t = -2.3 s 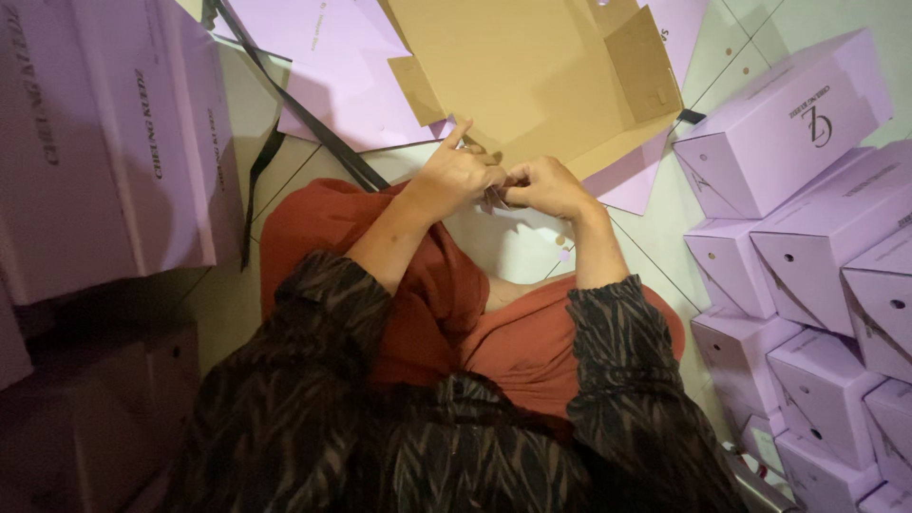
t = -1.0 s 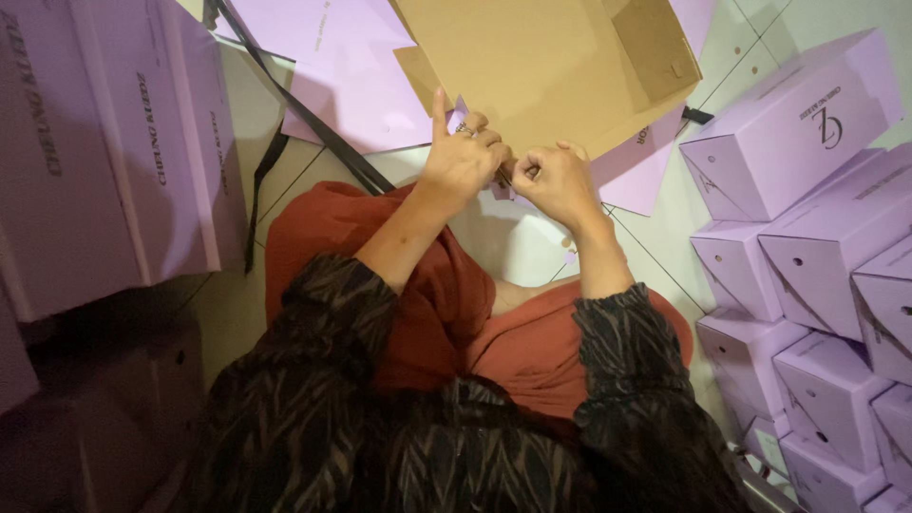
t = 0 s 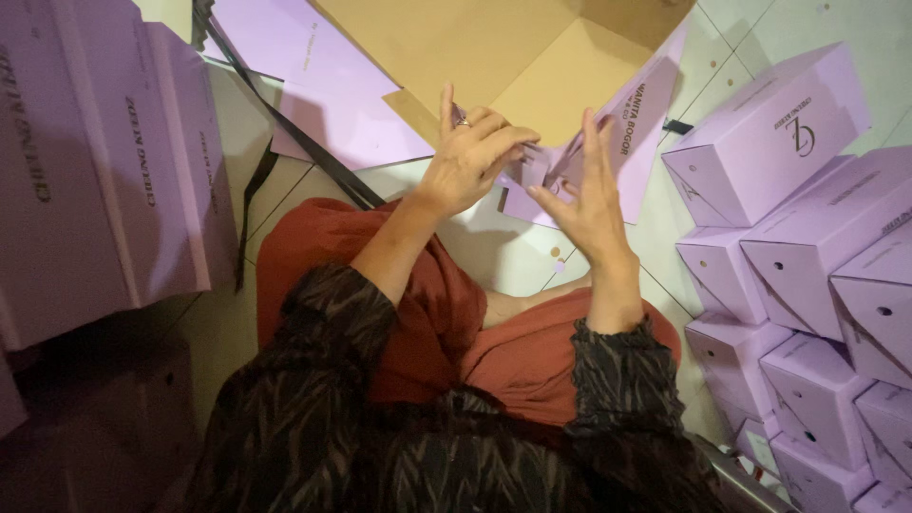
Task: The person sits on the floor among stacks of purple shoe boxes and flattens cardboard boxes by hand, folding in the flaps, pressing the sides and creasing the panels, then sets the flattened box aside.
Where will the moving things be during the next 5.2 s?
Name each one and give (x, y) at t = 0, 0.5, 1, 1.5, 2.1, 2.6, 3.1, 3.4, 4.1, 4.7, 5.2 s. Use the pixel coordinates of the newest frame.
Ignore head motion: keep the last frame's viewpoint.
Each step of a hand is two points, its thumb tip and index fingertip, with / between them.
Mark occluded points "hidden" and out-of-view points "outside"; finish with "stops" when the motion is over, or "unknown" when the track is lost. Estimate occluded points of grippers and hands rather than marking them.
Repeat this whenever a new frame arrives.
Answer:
purple cardboard shoe box with brown interior: (534, 64) (521, 69) (492, 66) (491, 68) (492, 66) (492, 67) (490, 68) (490, 67) (490, 66) (490, 66) (498, 65)
left hand: (522, 154)/(535, 129) (511, 166)/(533, 160) (509, 158)/(517, 155) (501, 162)/(501, 166) (506, 161)/(510, 161) (506, 161)/(506, 166) (504, 158)/(505, 159) (503, 162)/(503, 167) (497, 163)/(504, 167) (500, 164)/(507, 167) (402, 115)/(414, 68)
right hand: (530, 192)/(588, 111) (517, 194)/(560, 137) (511, 178)/(542, 164) (514, 179)/(541, 167) (526, 176)/(527, 164) (524, 178)/(524, 172) (524, 178)/(525, 171) (522, 178)/(523, 171) (521, 178)/(524, 173) (524, 181)/(525, 175) (520, 178)/(527, 152)

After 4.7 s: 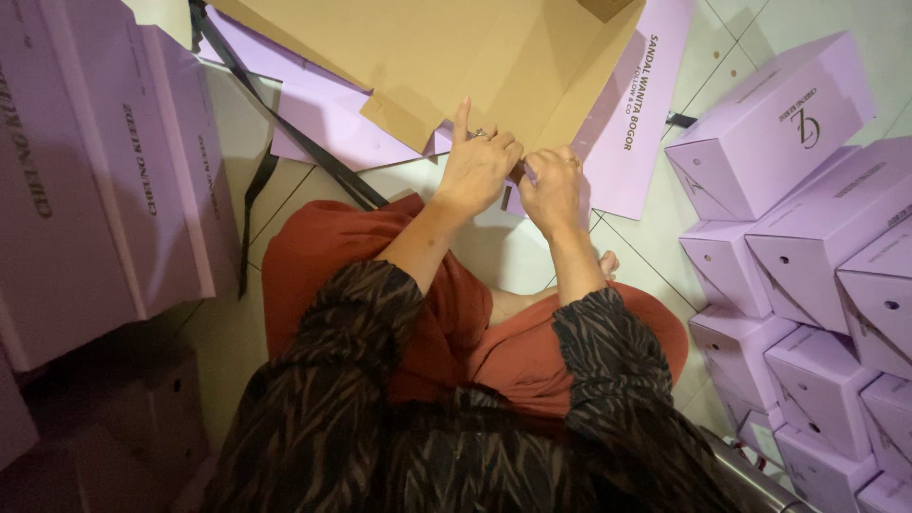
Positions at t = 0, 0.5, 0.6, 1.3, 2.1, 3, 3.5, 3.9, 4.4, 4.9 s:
purple cardboard shoe box with brown interior: (489, 60) (498, 59) (498, 60) (504, 51) (557, 62) (573, 77) (560, 64) (557, 65) (549, 54) (555, 58)
left hand: (501, 159)/(508, 162) (401, 111)/(412, 63) (385, 125)/(370, 101) (433, 95)/(395, 68) (481, 116)/(515, 84) (479, 155)/(490, 132) (511, 142)/(484, 77) (485, 112)/(482, 97) (448, 78)/(464, 94) (487, 77)/(452, 46)
right hand: (525, 176)/(526, 169) (521, 173)/(528, 146) (509, 172)/(523, 123) (552, 154)/(552, 138) (550, 167)/(541, 154) (525, 166)/(530, 151) (518, 172)/(511, 151) (519, 162)/(507, 139) (517, 167)/(506, 144) (522, 168)/(511, 146)

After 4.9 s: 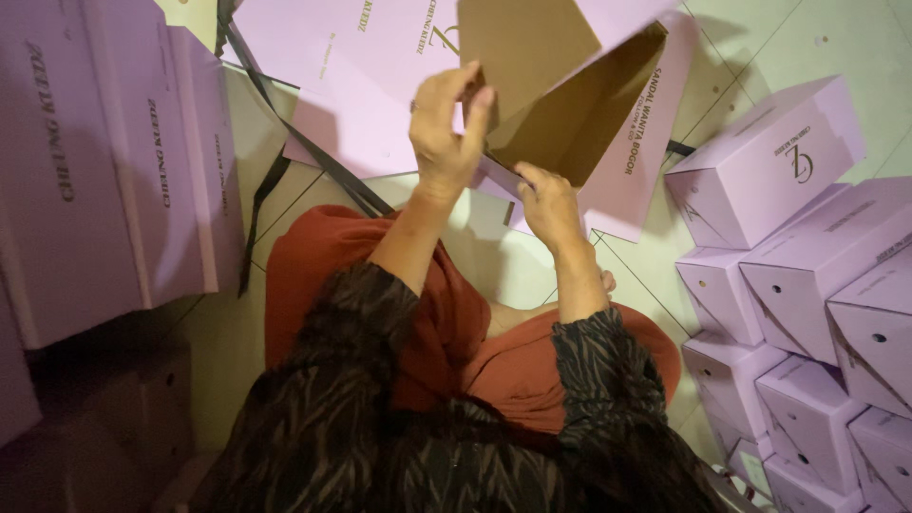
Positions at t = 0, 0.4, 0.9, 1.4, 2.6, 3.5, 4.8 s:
purple cardboard shoe box with brown interior: (563, 83) (570, 91) (575, 95) (562, 96) (589, 144) (604, 142) (471, 82)
left hand: (497, 97)/(465, 65) (495, 101)/(487, 65) (509, 117)/(495, 71) (492, 162)/(464, 170) (481, 158)/(472, 168) (510, 177)/(513, 148) (479, 166)/(480, 162)
right hand: (525, 186)/(515, 164) (524, 188)/(521, 177) (525, 185)/(518, 168) (505, 202)/(500, 179) (493, 179)/(486, 177) (528, 174)/(518, 176) (504, 163)/(496, 156)

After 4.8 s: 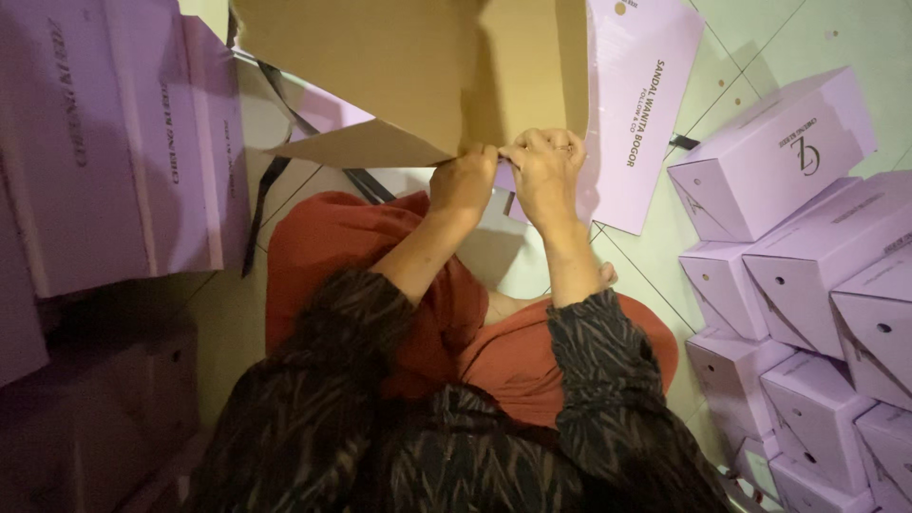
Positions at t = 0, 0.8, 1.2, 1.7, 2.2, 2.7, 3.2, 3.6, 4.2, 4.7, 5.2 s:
purple cardboard shoe box with brown interior: (477, 78) (496, 68) (467, 62) (467, 56) (465, 60) (477, 67) (482, 73) (477, 76) (484, 81) stops
left hand: (484, 162)/(486, 158) (509, 144)/(503, 142) (485, 131)/(481, 124) (484, 135)/(482, 124) (483, 135)/(485, 122) (497, 131)/(497, 121) (502, 127)/(503, 119) (503, 131)/(504, 125) (506, 133)/(507, 129) (518, 125)/(519, 123) (518, 125)/(518, 125)
right hand: (509, 158)/(500, 151) (505, 150)/(495, 151) (497, 133)/(484, 145) (487, 134)/(484, 143) (493, 149)/(487, 154) (494, 144)/(484, 151) (492, 148)/(482, 153) (491, 149)/(479, 161) (505, 148)/(489, 164) (500, 151)/(496, 170) (498, 157)/(494, 175)

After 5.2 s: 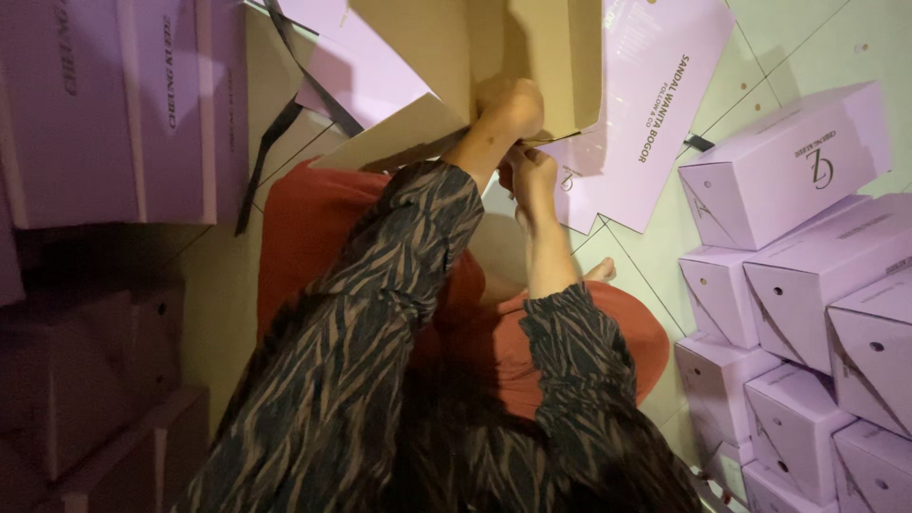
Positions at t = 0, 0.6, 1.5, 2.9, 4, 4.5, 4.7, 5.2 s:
purple cardboard shoe box with brown interior: (502, 64) (493, 67) (509, 67) (572, 82) (590, 96) stops
left hand: (531, 110)/(530, 110) (526, 113)/(526, 116) (531, 122)/(530, 126) (498, 132)/(498, 137) (500, 153)/(506, 148) (488, 133)/(463, 138) (478, 144)/(462, 143) (483, 142)/(470, 142)
right hand: (507, 141)/(501, 159) (510, 145)/(506, 154) (512, 140)/(504, 141) (507, 139)/(503, 135) (509, 150)/(500, 142) (493, 150)/(495, 148) (490, 157)/(489, 156) (493, 158)/(489, 157)

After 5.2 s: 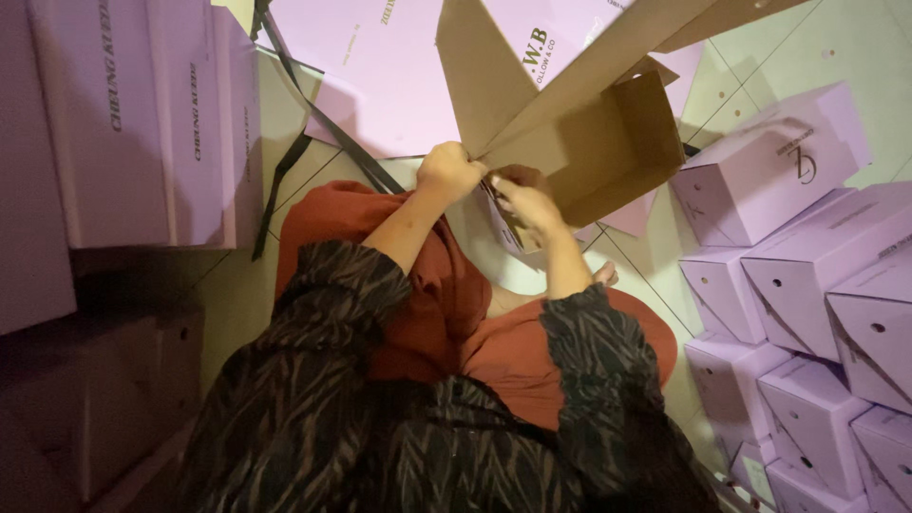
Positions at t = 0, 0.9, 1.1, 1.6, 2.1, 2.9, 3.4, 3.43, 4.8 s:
purple cardboard shoe box with brown interior: (573, 114) (574, 122) (575, 123) (576, 128) (577, 128) (583, 114) (547, 96) (544, 97) (487, 97)
left hand: (480, 164)/(468, 166) (483, 163)/(466, 167) (480, 167)/(466, 169) (482, 160)/(466, 167) (479, 161)/(464, 163) (494, 114)/(470, 100) (440, 102)/(446, 54) (441, 100)/(449, 55) (508, 202)/(531, 177)
right hand: (491, 178)/(487, 179) (487, 180)/(479, 178) (485, 178)/(480, 176) (479, 192)/(487, 178) (478, 187)/(487, 173) (681, 190)/(683, 171) (602, 185)/(618, 168) (594, 188)/(611, 171) (565, 149)/(557, 161)

